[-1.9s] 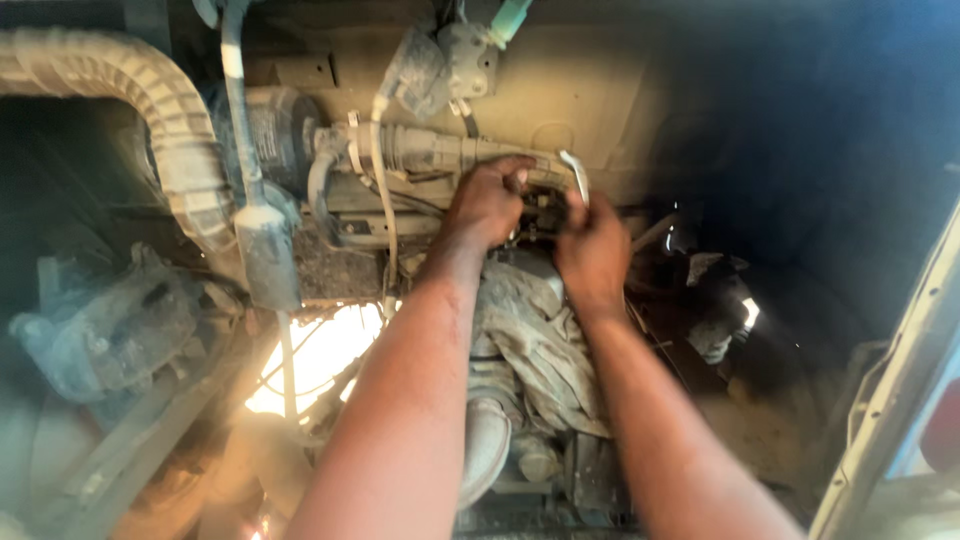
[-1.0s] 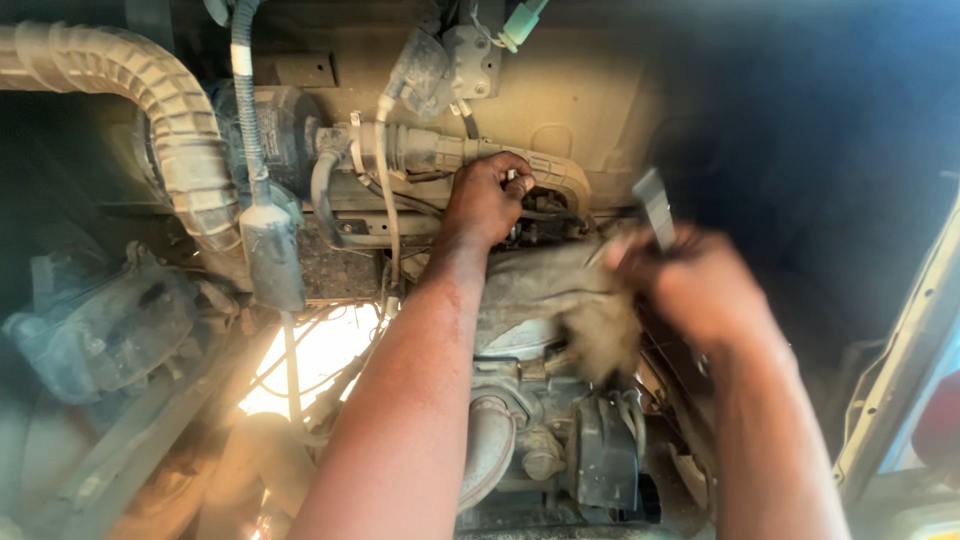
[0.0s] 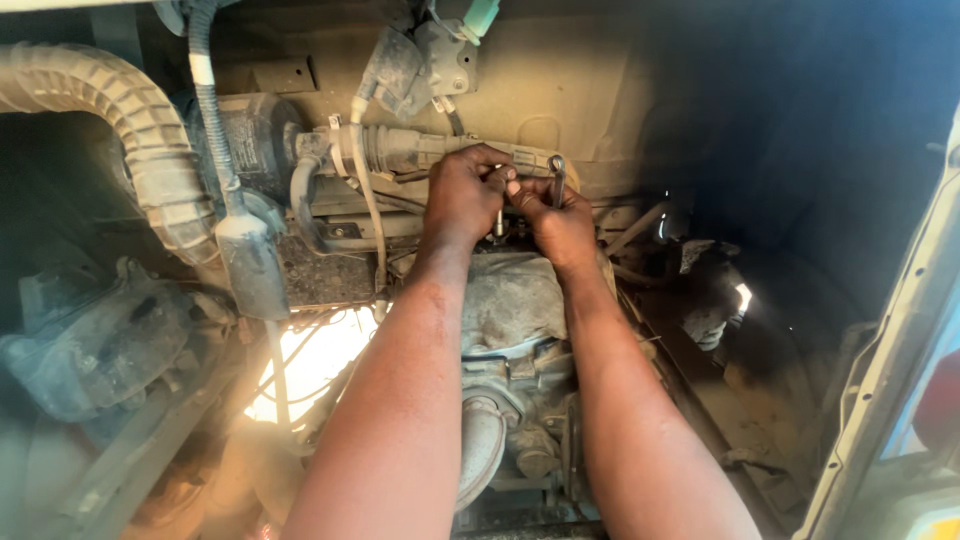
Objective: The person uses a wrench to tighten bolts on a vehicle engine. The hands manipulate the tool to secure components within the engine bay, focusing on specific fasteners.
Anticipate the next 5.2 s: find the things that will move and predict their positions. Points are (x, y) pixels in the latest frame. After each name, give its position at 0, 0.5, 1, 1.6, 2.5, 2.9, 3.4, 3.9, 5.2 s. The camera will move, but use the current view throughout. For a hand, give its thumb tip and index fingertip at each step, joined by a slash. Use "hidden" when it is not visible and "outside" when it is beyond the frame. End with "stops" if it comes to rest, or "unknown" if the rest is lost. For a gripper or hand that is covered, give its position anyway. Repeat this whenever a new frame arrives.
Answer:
metal ring wrench: (558, 195) (550, 193) (549, 191) (549, 188) (541, 189) (559, 195) (566, 184) (575, 186) (566, 187)
right hand: (514, 191)/(515, 191) (500, 214)/(505, 206) (500, 213)/(506, 200) (502, 214)/(508, 199) (501, 212)/(520, 194) (504, 205)/(517, 200) (533, 190)/(530, 178) (551, 202)/(531, 168) (544, 192)/(518, 185)

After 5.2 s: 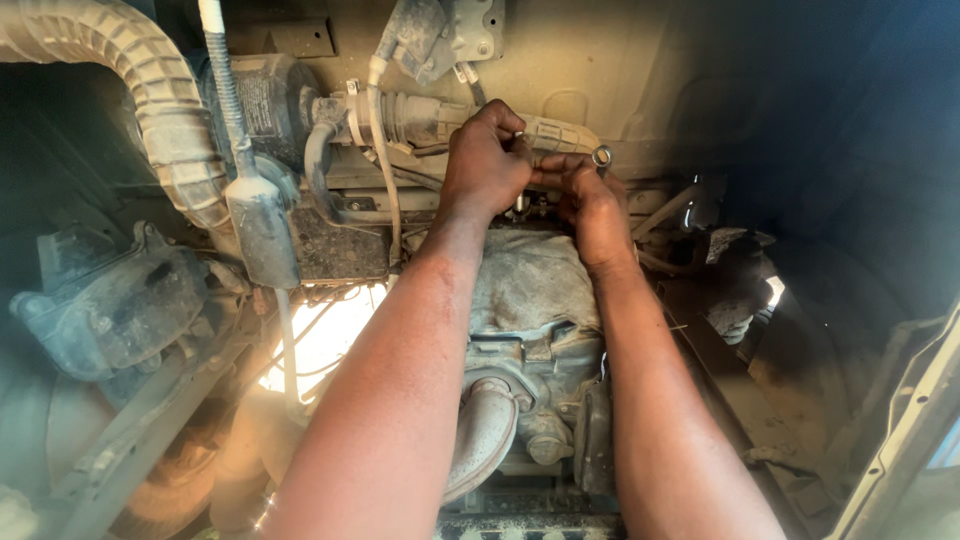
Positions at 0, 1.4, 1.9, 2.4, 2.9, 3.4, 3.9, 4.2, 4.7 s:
metal ring wrench: (598, 165) (820, 505) (727, 422) (661, 363) (611, 319) outside (773, 507) (813, 475) (870, 303)
slim metal socket extension: (519, 177) hidden hidden (524, 167) (393, 161) (494, 222) (588, 265) (585, 263) (581, 277)
dirty grey rag: (531, 282) (531, 282) (531, 282) (531, 282) (456, 309) outside outside hidden hidden
right hand: (575, 171)/(547, 163) (584, 399)/(640, 385) (641, 479)/(688, 444) (642, 483)/(680, 430) (517, 323)/(526, 264) outside/(580, 539) (619, 490)/(644, 399) (721, 411)/(721, 363) (679, 260)/(637, 230)

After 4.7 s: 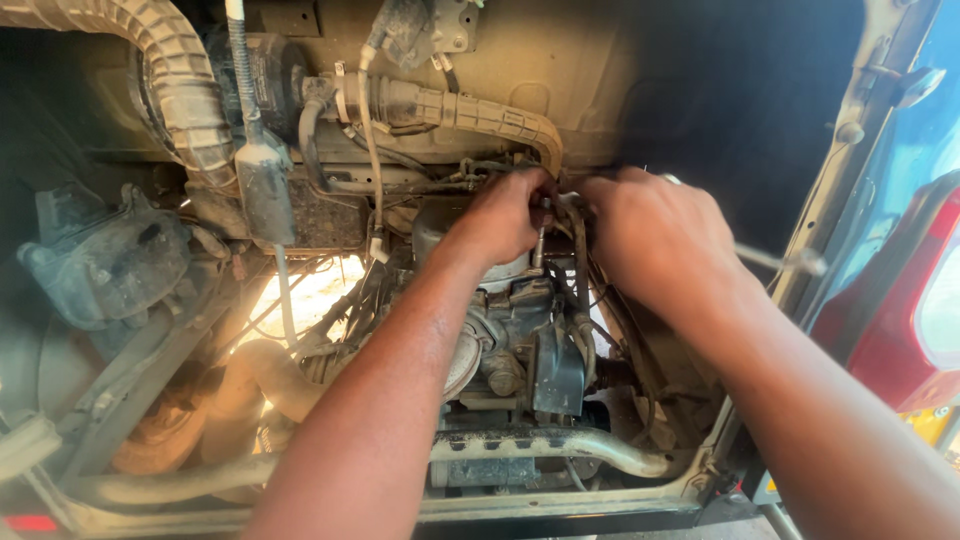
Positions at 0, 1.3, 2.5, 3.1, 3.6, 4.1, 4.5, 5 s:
metal ring wrench: (735, 245) (632, 204) (624, 189) (605, 192) (591, 195) (603, 176) (589, 175) (569, 180)
left hand: (543, 227)/(552, 197) (574, 208)/(561, 186) (524, 199)/(532, 171) (529, 206)/(533, 174) (537, 191)/(532, 176) (535, 196)/(536, 187) (535, 193)/(533, 182) (532, 189)/(529, 179)
right hand: (611, 213)/(583, 192) (594, 222)/(635, 211) (585, 196)/(575, 188) (597, 226)/(591, 225) (607, 211)/(611, 211) (580, 188)/(600, 184) (575, 177)/(590, 176) (604, 213)/(598, 206)

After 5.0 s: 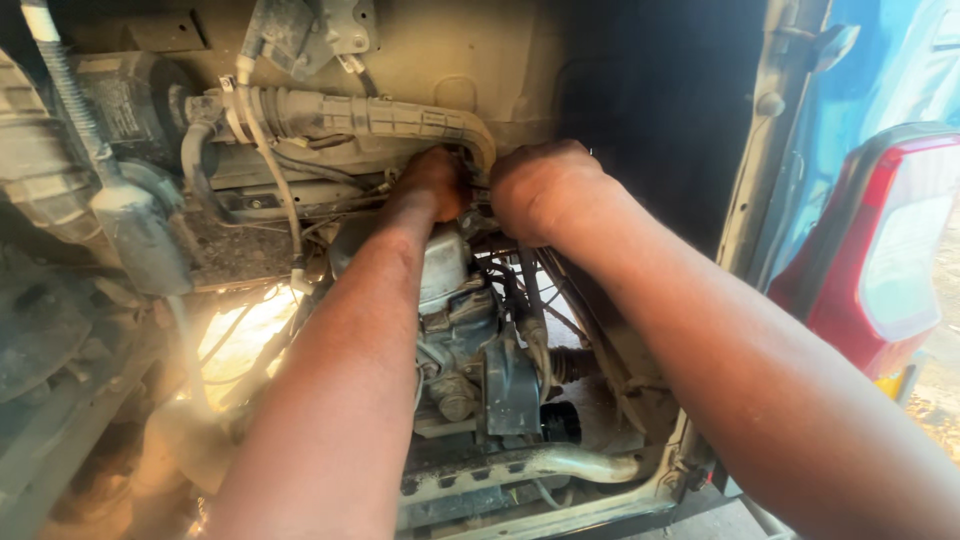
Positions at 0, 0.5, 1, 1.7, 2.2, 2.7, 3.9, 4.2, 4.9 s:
metal ring wrench: (487, 187) hidden hidden (544, 180) (512, 180) (538, 158) (511, 224) (552, 177) (539, 163)
left hand: (463, 196)/(459, 185) (470, 196)/(465, 199) (472, 190)/(465, 206) (484, 178)/(472, 211) (469, 190)/(464, 204) (467, 198)/(472, 198) (468, 210)/(479, 203) (473, 208)/(479, 200) (471, 200)/(467, 193)
right hand: (529, 220)/(525, 211) (520, 230)/(510, 227) (491, 227)/(498, 232) (519, 224)/(535, 194) (514, 175)/(523, 161) (581, 141)/(602, 116) (517, 219)/(515, 217) (599, 160)/(579, 168) (564, 152)/(548, 152)

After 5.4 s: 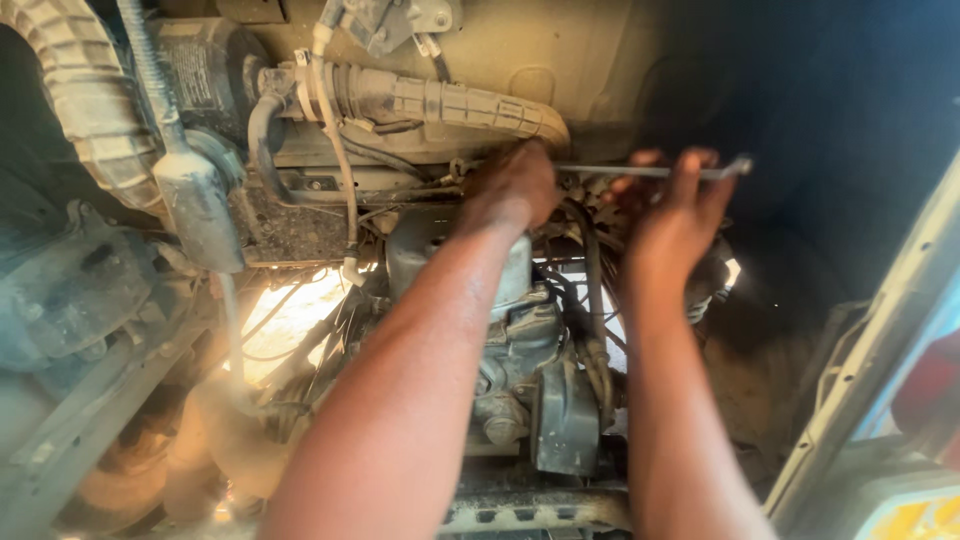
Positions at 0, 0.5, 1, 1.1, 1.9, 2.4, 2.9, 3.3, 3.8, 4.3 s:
metal ring wrench: (645, 171) (608, 220) (596, 234) (617, 219) (641, 187) (613, 225) (561, 235) (511, 209) (449, 177) (428, 194)
slim metal socket extension: hidden hidden hidden hidden (525, 209) (531, 226) (533, 225) (534, 224) (390, 190) (379, 226)
left hand: (539, 195)/(536, 179) (528, 206)/(540, 175) (528, 195)/(540, 188) (528, 200)/(541, 184) (529, 184)/(531, 166) (525, 205)/(545, 178) (524, 206)/(533, 189) (534, 196)/(534, 170) (392, 176)/(384, 159) (368, 215)/(380, 179)
right hand: (684, 168)/(674, 165) (621, 231)/(620, 218) (598, 232)/(587, 227) (652, 217)/(632, 214) (651, 187)/(640, 184) (613, 233)/(611, 219) (561, 240)/(562, 226) (596, 132)/(581, 149) (473, 171)/(466, 173) (453, 211)/(455, 190)

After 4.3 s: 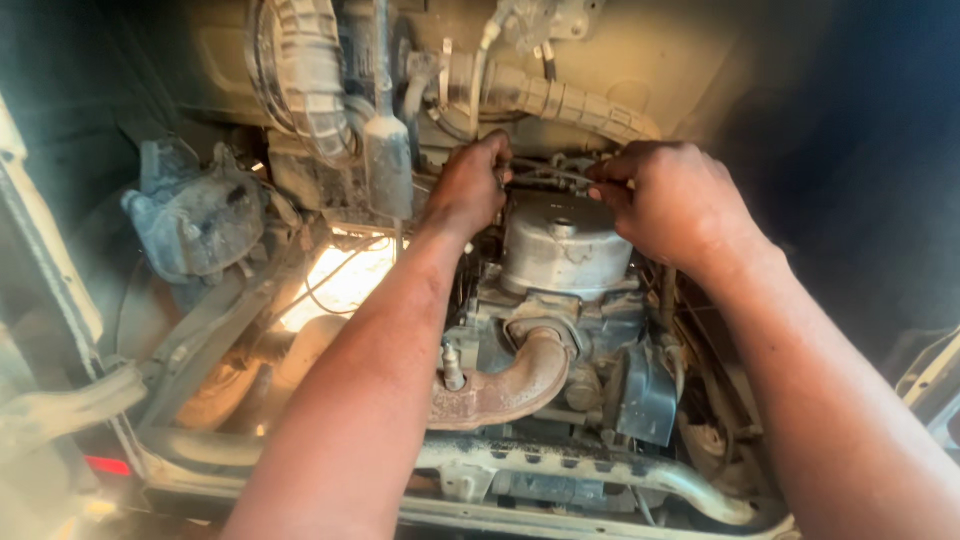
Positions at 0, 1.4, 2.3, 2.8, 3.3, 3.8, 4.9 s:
metal ring wrench: (578, 179) (569, 183) (559, 183) (512, 206) (578, 181) (582, 166) (563, 159)
left hand: (491, 192)/(509, 163) (522, 160)/(511, 164) (486, 187)/(499, 163) (489, 196)/(506, 168) (482, 204)/(500, 177) (490, 179)/(492, 166) (486, 183)/(493, 169)
right hand: (599, 195)/(599, 179) (554, 175)/(588, 202) (580, 205)/(575, 192) (494, 241)/(519, 239) (631, 188)/(639, 189) (640, 165)/(646, 172) (645, 145)/(640, 147)

